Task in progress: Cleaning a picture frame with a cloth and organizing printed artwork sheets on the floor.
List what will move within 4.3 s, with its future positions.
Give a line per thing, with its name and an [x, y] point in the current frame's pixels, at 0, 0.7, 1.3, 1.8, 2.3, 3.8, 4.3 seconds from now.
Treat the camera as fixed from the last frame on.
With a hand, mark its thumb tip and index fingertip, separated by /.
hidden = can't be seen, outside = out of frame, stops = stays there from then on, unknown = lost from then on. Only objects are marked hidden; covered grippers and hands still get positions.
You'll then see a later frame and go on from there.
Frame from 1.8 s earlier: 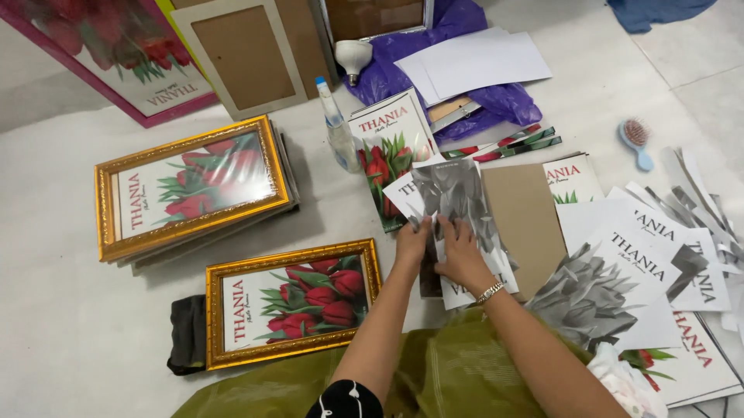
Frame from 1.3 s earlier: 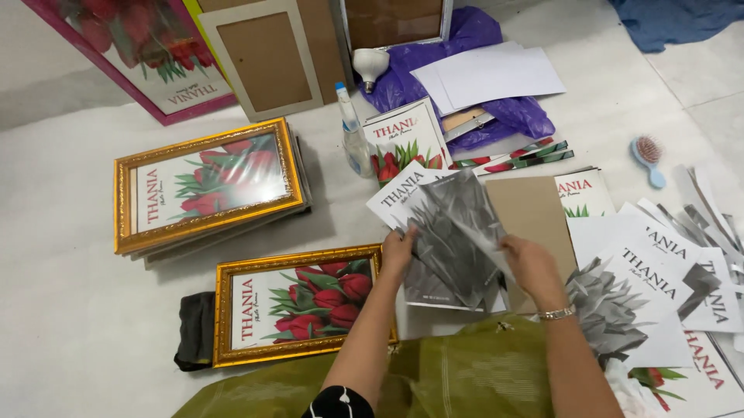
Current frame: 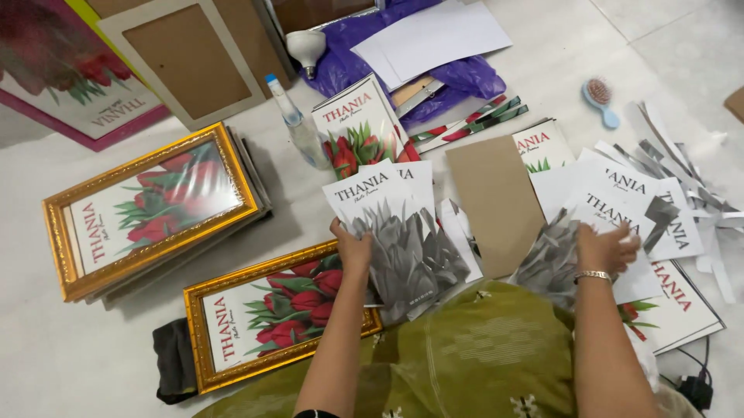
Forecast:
stack of grayscale tulip prints: [401, 240] [399, 235] [405, 231] [398, 228] [377, 235] [395, 227] [400, 233]
grayscale tulip print: [578, 246] [570, 211] [405, 232] [403, 229] hidden hidden hidden
grayscale tulip print with white back: [556, 192] [556, 192] [556, 192] [553, 230] [361, 229] [389, 220] [399, 233]
bunch of grayscale tulip prints: [628, 192] [628, 192] [628, 192] [628, 192] [628, 192] [628, 192] [590, 231]
left hand: [366, 236]/[337, 219] [372, 227]/[350, 209] [384, 226]/[359, 218] [372, 226]/[354, 213] [360, 217]/[352, 212] [371, 234]/[355, 212] [376, 235]/[361, 219]
right hand: [582, 226]/[625, 223] [602, 190]/[616, 175] [447, 180]/[460, 165] [576, 242]/[590, 244] [415, 225]/[409, 209] [520, 185]/[521, 173] [598, 251]/[653, 252]

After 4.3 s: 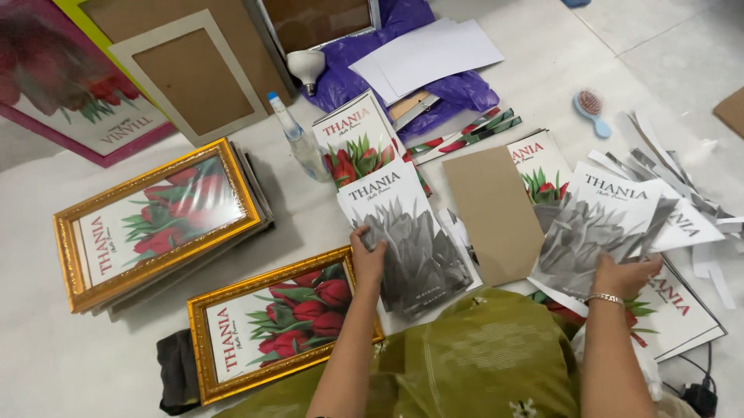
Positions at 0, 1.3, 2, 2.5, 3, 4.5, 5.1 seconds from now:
stack of grayscale tulip prints: [407, 240] [336, 283] [336, 283] [336, 283] [336, 283] [387, 239] [372, 264]
grayscale tulip print with white back: [407, 240] [338, 281] [338, 281] [338, 281] [338, 281] hidden hidden
bunch of grayscale tulip prints: [595, 236] [403, 205] [380, 206] [376, 301] [362, 283] [385, 241] hidden
grayscale tulip print: [684, 223] [684, 223] [684, 223] [684, 223] [684, 223] [615, 225] [376, 204]
left hand: [382, 244]/[367, 228] [412, 228]/[411, 209] [388, 218]/[385, 215] [336, 229]/[353, 242] [363, 254]/[359, 233] [389, 267]/[371, 237] [362, 243]/[355, 231]
right hand: [605, 256]/[660, 256] [519, 197]/[526, 186] [509, 201]/[513, 195] [438, 231]/[430, 227] [410, 240]/[406, 196] [600, 247]/[630, 236] [438, 218]/[439, 181]

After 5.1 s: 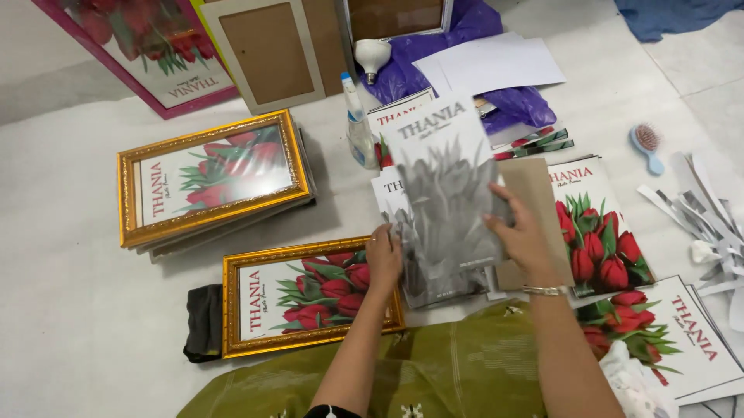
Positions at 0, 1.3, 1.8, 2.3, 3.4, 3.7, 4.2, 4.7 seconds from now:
stack of grayscale tulip prints: [430, 250] [438, 238] [432, 246] [435, 235] [482, 174] [512, 213] [516, 225] [516, 225]
grayscale tulip print: [448, 192] [433, 241] hidden hidden hidden hidden hidden hidden
cardboard-backed red tulip print: [532, 215] [524, 220] [528, 214] [578, 222] [591, 218] [640, 201] [545, 146] [492, 173]
stack of red tulip prints: [593, 226] [593, 226] [593, 226] [593, 226] [627, 187] [665, 164] [550, 100] [480, 154]
stack of red tulip prints: [393, 130] [393, 130] [393, 130] [393, 130] [393, 130] [393, 130] [414, 147] [403, 139]
left hand: [396, 237]/[391, 225] [409, 240]/[394, 234] [398, 246]/[388, 234] [397, 246]/[390, 231] [427, 211]/[422, 198] [483, 225]/[473, 210] [389, 199]/[371, 193] [401, 176]/[387, 171]
right hand: [484, 223]/[491, 187] [498, 220]/[510, 211] [553, 232]/[566, 216] [551, 257]/[556, 234] [628, 247]/[640, 233] [668, 241]/[688, 235] [569, 195]/[586, 167] [512, 204]/[531, 184]

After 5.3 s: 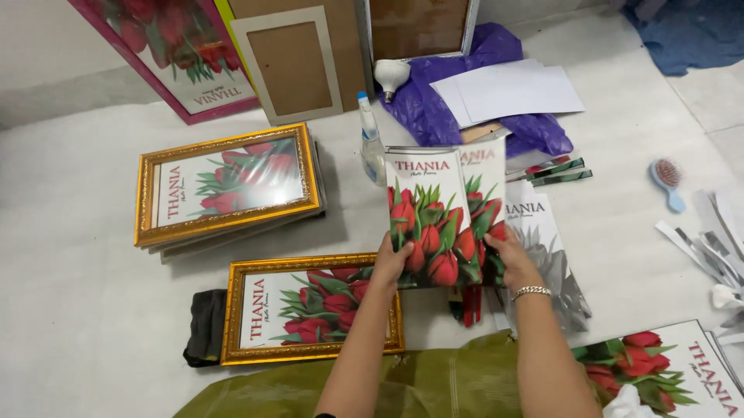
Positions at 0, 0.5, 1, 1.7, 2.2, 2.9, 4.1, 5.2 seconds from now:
stack of red tulip prints: [482, 209] [456, 223] [459, 231] [454, 236] [441, 235] [437, 236] [548, 196] [453, 247]
stack of red tulip prints: [430, 217] [445, 224] [452, 235] [453, 230] [441, 229] [438, 238] [543, 196] [455, 247]
wooden paintbrush: [455, 302] [455, 302] [455, 302] [455, 302] [455, 302] [455, 302] [450, 243] [400, 198]
red utility cutter: [472, 305] [472, 305] [472, 305] [472, 305] [472, 305] [472, 305] [479, 269] hidden
left hand: [412, 243]/[404, 230] [427, 253]/[420, 235] [423, 250]/[399, 240] [432, 205]/[407, 150] [424, 226]/[414, 201] [377, 232]/[371, 215] [483, 287]/[473, 268] [431, 240]/[407, 228]
right hand: [484, 235]/[491, 225] [475, 249]/[474, 237] [463, 250]/[478, 228] [480, 257]/[479, 233] [472, 258]/[466, 240] [543, 230]/[501, 217] [585, 230]/[591, 226] [525, 276]/[517, 276]

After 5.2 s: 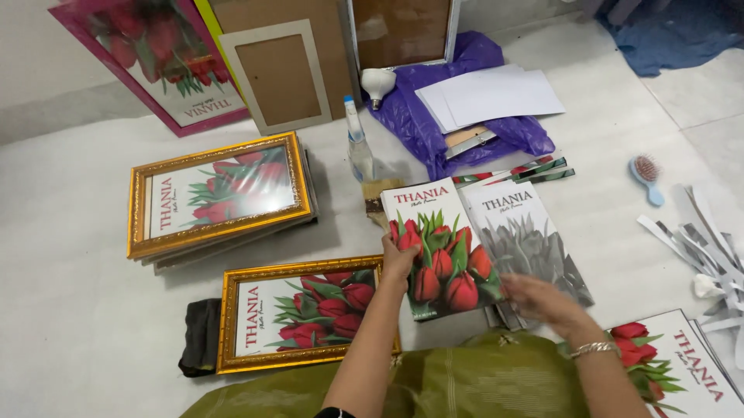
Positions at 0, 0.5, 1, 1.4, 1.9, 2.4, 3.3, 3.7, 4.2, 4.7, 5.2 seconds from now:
stack of grayscale tulip prints: [525, 247] [499, 251] [500, 253] [500, 256] [534, 248] [664, 213] [532, 216] [479, 272] stops
stack of red tulip prints: [439, 250] [427, 270] [430, 271] [429, 272] [434, 272] [512, 233] [543, 241] [555, 245] stops
stack of red tulip prints: [439, 250] [427, 270] [430, 271] [429, 272] [434, 272] [512, 233] [543, 241] [555, 245] stops
white paper strip: hidden hidden hidden hidden [491, 291] [491, 291] [453, 284] [406, 262] [402, 236] [446, 236] [506, 177]
left hand: [418, 244]/[395, 232] [408, 268]/[388, 252] [413, 270]/[392, 254] [414, 271]/[393, 255] [412, 273]/[393, 252] [491, 234]/[470, 215] [447, 255]/[453, 255] [397, 266]/[392, 259] [408, 248]/[407, 241] [454, 278]/[442, 240] [399, 301]/[386, 272]
right hand: [509, 276]/[502, 276] [509, 250]/[537, 244] [512, 244]/[549, 247] [505, 253]/[531, 256] [545, 246]/[553, 239] [671, 233]/[705, 229] [545, 225]/[563, 201] [493, 273]/[502, 258] [426, 274]/[424, 260] [439, 233]/[446, 228] [537, 143]/[565, 170]

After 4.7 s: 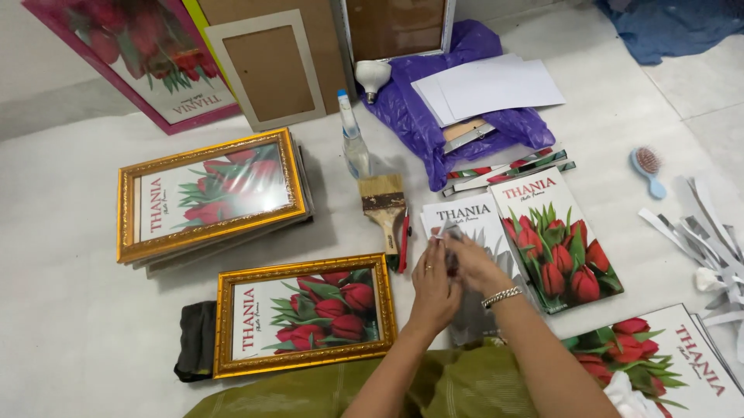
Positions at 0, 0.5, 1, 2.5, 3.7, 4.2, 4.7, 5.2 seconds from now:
gold picture frame: [305, 316] [307, 316] [313, 312] [317, 315] [330, 303] [334, 311] [308, 320] [317, 317]
white paper strip: [448, 236] [509, 173] [498, 186] stops
left hand: [457, 280]/[443, 240] [399, 303]/[386, 274] [245, 325]/[235, 314] [253, 328]/[248, 332] [250, 341]/[246, 323] [243, 349]/[246, 327] [224, 336]/[219, 312] [244, 326]/[231, 308]
right hand: [441, 232]/[447, 227] [541, 138]/[569, 165] [396, 281]/[396, 271] [395, 300]/[405, 284] [399, 296]/[401, 277] [396, 291]/[398, 282] [382, 291]/[375, 280] [389, 284]/[385, 281]

